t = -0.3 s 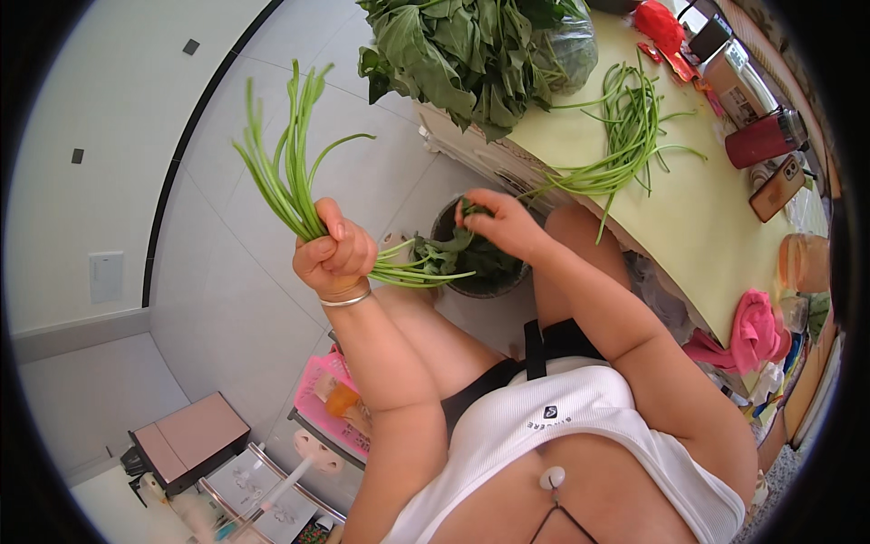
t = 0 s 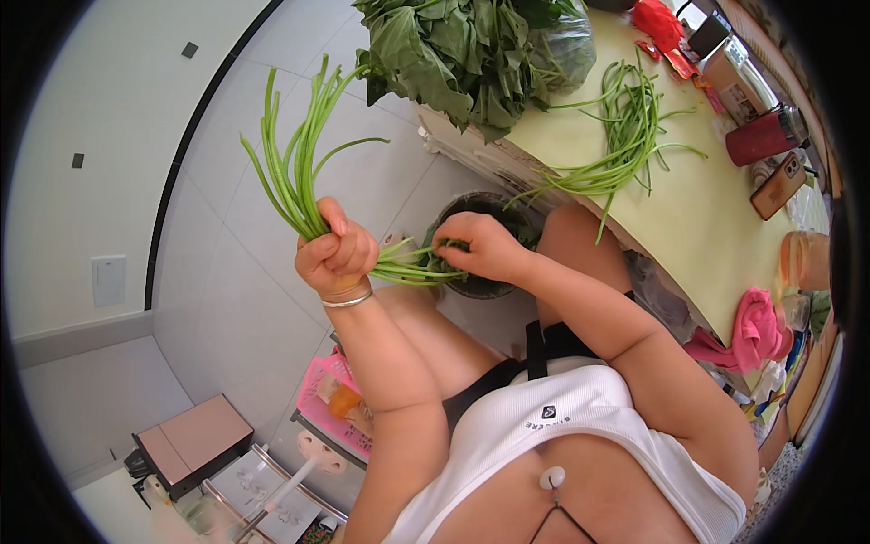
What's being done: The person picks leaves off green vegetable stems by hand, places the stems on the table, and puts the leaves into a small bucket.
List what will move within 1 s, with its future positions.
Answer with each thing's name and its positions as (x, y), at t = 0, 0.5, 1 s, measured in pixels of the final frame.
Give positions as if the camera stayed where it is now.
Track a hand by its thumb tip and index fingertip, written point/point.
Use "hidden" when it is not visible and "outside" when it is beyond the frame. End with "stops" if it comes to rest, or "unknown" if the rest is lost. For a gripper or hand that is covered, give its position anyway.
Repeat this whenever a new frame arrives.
bunch of green vegetable stems: (315, 228) (317, 233) (341, 229)
left hand: (328, 240)/(336, 230) (304, 215)/(305, 204) (314, 200)/(315, 190)
right hand: (442, 252)/(434, 239) (466, 243)/(453, 222) (432, 237)/(427, 235)

